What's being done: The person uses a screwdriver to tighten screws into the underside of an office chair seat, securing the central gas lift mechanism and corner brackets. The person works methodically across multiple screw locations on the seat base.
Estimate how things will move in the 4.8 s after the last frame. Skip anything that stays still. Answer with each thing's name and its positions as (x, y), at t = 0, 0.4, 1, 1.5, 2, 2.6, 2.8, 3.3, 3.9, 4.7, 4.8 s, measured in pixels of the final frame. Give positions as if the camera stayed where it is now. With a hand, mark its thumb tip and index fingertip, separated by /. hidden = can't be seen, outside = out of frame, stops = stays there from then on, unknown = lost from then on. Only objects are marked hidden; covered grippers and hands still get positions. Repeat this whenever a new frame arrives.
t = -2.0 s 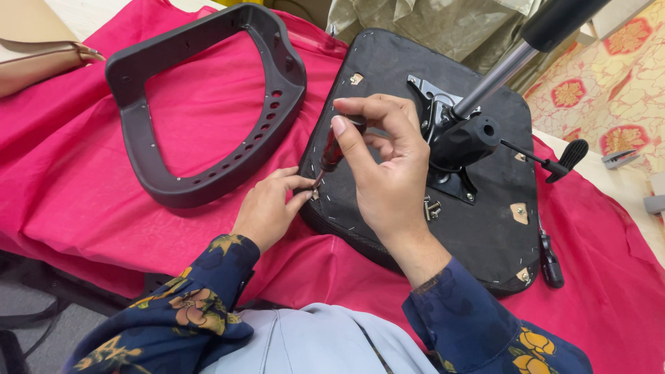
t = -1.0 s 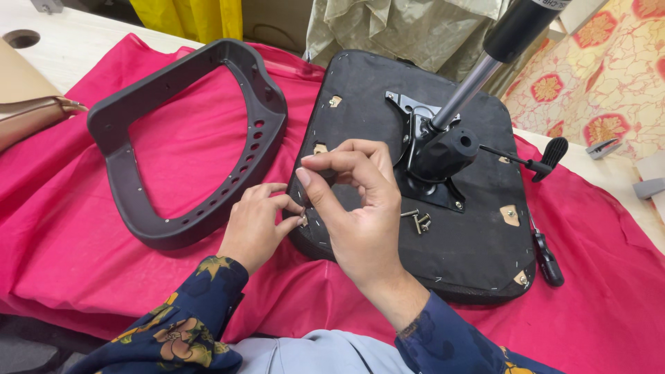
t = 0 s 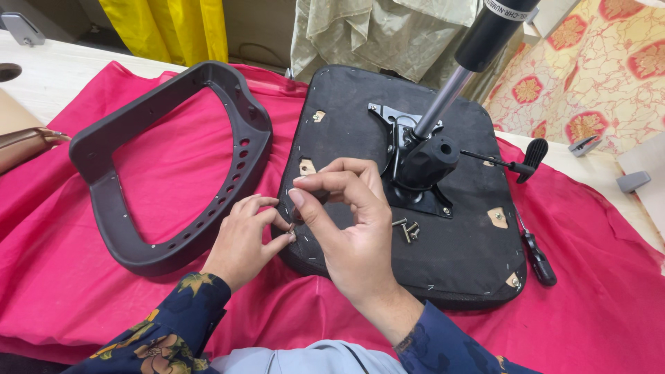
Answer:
red-handled screwdriver: (299, 210) (306, 200) (295, 201) (298, 198) (309, 202) (303, 212) (304, 205) (315, 197) (312, 199) (298, 208) (304, 202)
left hand: (290, 241)/(283, 230) (288, 241)/(297, 228) (291, 241)/(288, 227) (293, 238)/(280, 228) (291, 242)/(289, 231) (289, 242)/(292, 230) (293, 241)/(286, 230) (291, 241)/(291, 229) (294, 243)/(301, 230) stops
right hand: (297, 195)/(301, 182) (319, 186)/(313, 165) (312, 190)/(301, 170) (312, 182)/(303, 167) (326, 189)/(318, 166) (307, 197)/(312, 182) (316, 190)/(317, 168) (328, 179)/(329, 155) (328, 178)/(323, 156) (297, 186)/(298, 168) (311, 184)/(310, 161)

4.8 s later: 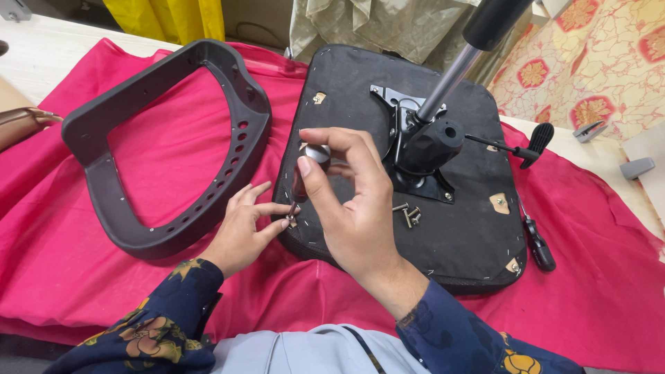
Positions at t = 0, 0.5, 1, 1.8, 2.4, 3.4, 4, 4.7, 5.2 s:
red-handled screwdriver: (300, 183) (300, 176) (311, 173) (301, 174) (300, 184) (303, 181) (310, 172) (299, 181) (298, 178)
left hand: (286, 227)/(294, 211) (293, 224)/(287, 209) (290, 220)/(293, 208) (293, 222)/(296, 208) (290, 223)/(285, 212) (293, 223)/(280, 214) (287, 225)/(286, 213) (286, 224)/(288, 210) (297, 227)/(300, 211)
right hand: (308, 164)/(307, 140) (297, 160)/(302, 131) (319, 155)/(319, 127) (300, 157)/(299, 132) (301, 157)/(297, 141) (298, 151)/(299, 128) (320, 145)/(317, 120) (291, 158)/(300, 131) (289, 153)/(295, 126)

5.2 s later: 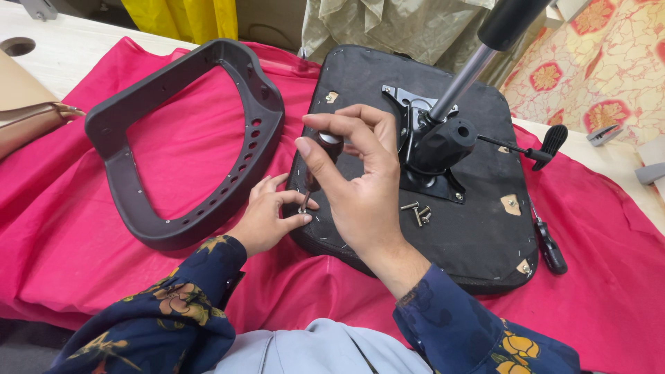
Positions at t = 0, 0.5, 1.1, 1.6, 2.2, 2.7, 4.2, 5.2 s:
left hand: (309, 223)/(313, 207) (301, 219)/(300, 205) (302, 219)/(306, 206) (310, 220)/(293, 213) (302, 220)/(300, 207) (313, 224)/(312, 210) (306, 227)/(298, 216) (304, 219)/(294, 208)
right hand: (306, 147)/(313, 120) (308, 148)/(310, 124) (313, 147)/(310, 123) (316, 149)/(317, 131) (328, 142)/(328, 114) (321, 142)/(320, 117) (309, 130)/(310, 114) (305, 133)/(304, 112)

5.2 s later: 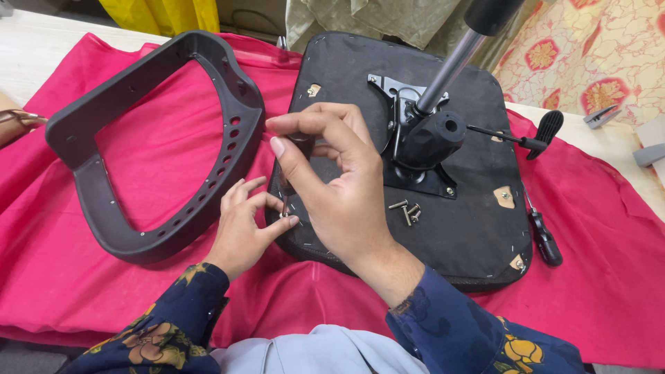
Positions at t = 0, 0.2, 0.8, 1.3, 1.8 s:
red-handled screwdriver: (288, 175) (291, 167) (300, 174) (292, 174) (281, 190)
left hand: (293, 224)/(282, 212) (287, 229)/(292, 213) (290, 224)/(276, 219) (285, 226)/(291, 214) (288, 232)/(270, 225)
right hand: (278, 143)/(275, 120) (292, 142)/(280, 104) (298, 150)/(281, 126) (299, 158)/(290, 120) (286, 168)/(278, 134)

